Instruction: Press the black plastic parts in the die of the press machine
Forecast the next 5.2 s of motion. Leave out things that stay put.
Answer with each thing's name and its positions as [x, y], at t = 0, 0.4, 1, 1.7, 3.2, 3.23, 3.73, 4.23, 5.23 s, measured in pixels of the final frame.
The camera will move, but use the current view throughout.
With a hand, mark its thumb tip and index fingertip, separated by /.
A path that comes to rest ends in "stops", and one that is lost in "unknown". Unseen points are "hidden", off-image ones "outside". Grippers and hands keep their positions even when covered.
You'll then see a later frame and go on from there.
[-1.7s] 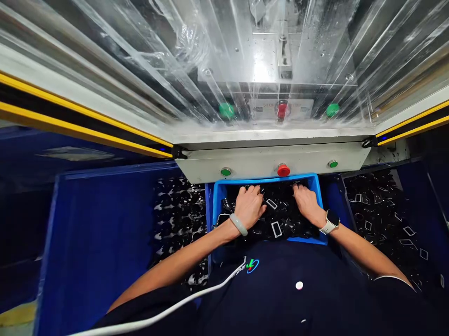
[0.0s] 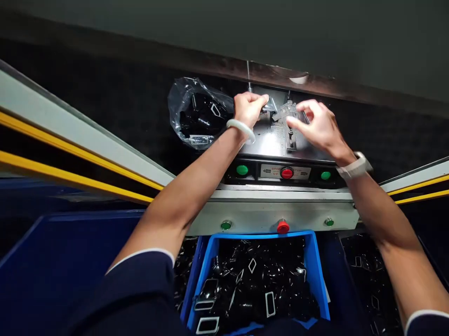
black plastic part with rectangular rim: [270, 105] [285, 102] [284, 114] [284, 114] [284, 114] [284, 114] [290, 102] hidden hidden
black plastic part with rectangular rim: hidden hidden hidden hidden [272, 237] [272, 237] [271, 125] [287, 102] hidden
left hand: [269, 97]/[265, 102] [283, 100]/[277, 100] [227, 225]/[226, 212] [256, 268]/[244, 272] [282, 235]/[277, 234] [284, 237]/[278, 231] [272, 118]/[264, 122] [293, 98]/[288, 94] [257, 244]/[265, 242]
right hand: [289, 124]/[297, 114] [340, 237]/[336, 221] [332, 222]/[328, 220] [271, 254]/[272, 250] [280, 237]/[280, 236] [281, 235]/[281, 233] [280, 99]/[296, 101] [349, 239]/[347, 215] [313, 234]/[307, 232]

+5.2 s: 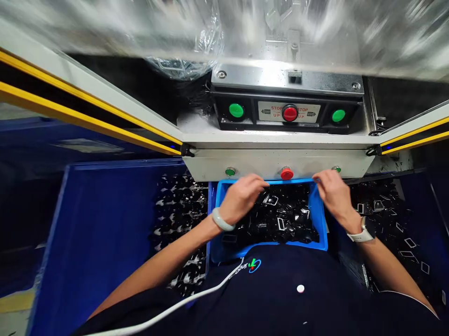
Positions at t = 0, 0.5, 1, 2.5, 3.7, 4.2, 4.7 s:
black plastic part with rectangular rim: hidden hidden [287, 184] outside hidden hidden hidden
black plastic part with rectangular rim: hidden hidden hidden hidden hidden [277, 198] [288, 189]
left hand: [261, 187]/[270, 186] [270, 208]/[276, 206] [277, 179]/[279, 180] outside [292, 205]/[287, 207] [281, 197]/[286, 194] [280, 191]/[282, 182]
right hand: [317, 180]/[311, 179] [289, 209]/[289, 202] [303, 185]/[304, 186] [359, 171]/[365, 153] [303, 193]/[299, 192] [300, 195]/[299, 195] [300, 186]/[302, 187]

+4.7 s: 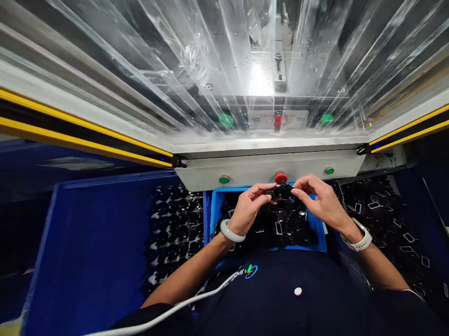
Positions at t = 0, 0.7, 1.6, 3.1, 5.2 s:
black plastic part with rectangular rim: [281, 193] [274, 154] outside hidden hidden
black plastic part with rectangular rim: hidden hidden hidden [255, 200] outside
left hand: [274, 197]/[276, 187] [278, 154]/[278, 150] outside [248, 207]/[253, 207] [274, 13]/outside
right hand: [293, 190]/[295, 191] [287, 135]/[288, 137] [358, 191]/[356, 169] [277, 203]/[276, 203] [360, 187]/[363, 169]

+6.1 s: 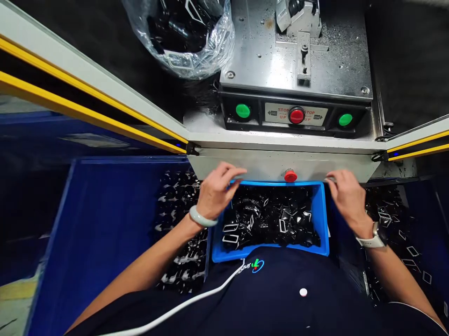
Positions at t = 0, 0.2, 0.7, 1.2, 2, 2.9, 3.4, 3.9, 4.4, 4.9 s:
black plastic part with rectangular rim: hidden hidden [271, 195] [276, 186] [272, 128] outside [294, 10] hidden hidden hidden
left hand: [243, 178]/[247, 174] [256, 195]/[260, 198] [263, 201]/[264, 202] [276, 198]/[267, 182] [270, 127]/[266, 120] [299, 6]/outside [237, 169]/[236, 157] [248, 192]/[249, 195] [243, 200]/[246, 203] [257, 186]/[257, 189]
right hand: [326, 180]/[324, 179] [290, 197]/[288, 197] [291, 201]/[288, 201] [287, 192]/[290, 193] [303, 124]/[301, 120] [358, 192]/[360, 173] [342, 171]/[340, 172] [301, 192]/[300, 190] [286, 198]/[284, 197] [296, 196]/[294, 197]

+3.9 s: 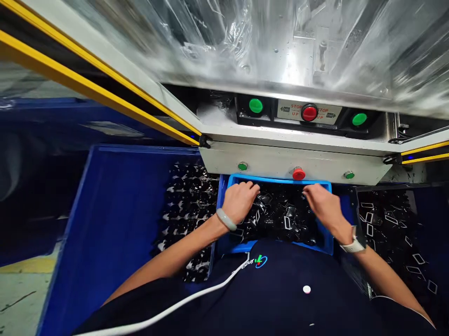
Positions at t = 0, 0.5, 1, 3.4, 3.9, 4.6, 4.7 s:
left hand: [255, 188]/[256, 191] [250, 196]/[252, 199] [267, 182]/[266, 186] unknown
right hand: [308, 191]/[307, 190] [292, 196]/[290, 196] [302, 196]/[300, 196] [385, 202]/[385, 195] [352, 175]/[348, 173] [283, 198]/[286, 195] [284, 198]/[286, 195]

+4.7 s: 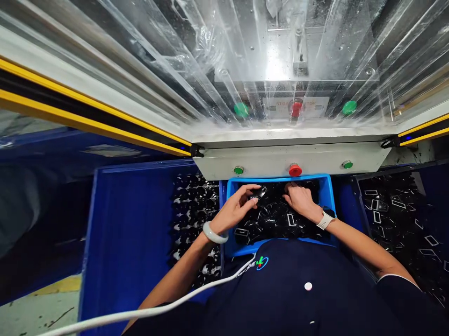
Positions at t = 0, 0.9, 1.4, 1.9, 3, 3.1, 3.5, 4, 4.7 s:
black plastic part with rectangular rim: hidden hidden outside outside outside outside outside [339, 15] hidden
black plastic part with rectangular rim: [257, 193] [274, 188] [281, 182] [272, 147] [270, 144] [273, 140] [257, 20] [270, 20] [278, 32]
left hand: [257, 199]/[261, 190] [265, 185]/[269, 184] [285, 185]/[287, 179] [266, 143]/[266, 144] [263, 145]/[260, 145] [266, 139]/[263, 140] [253, 7]/[245, 18] [268, 4]/[259, 17] [276, 19]/[267, 29]
right hand: [286, 195]/[287, 192] [299, 189]/[299, 184] [286, 181]/[289, 182] [313, 101]/[311, 101] outside outside outside outside unknown

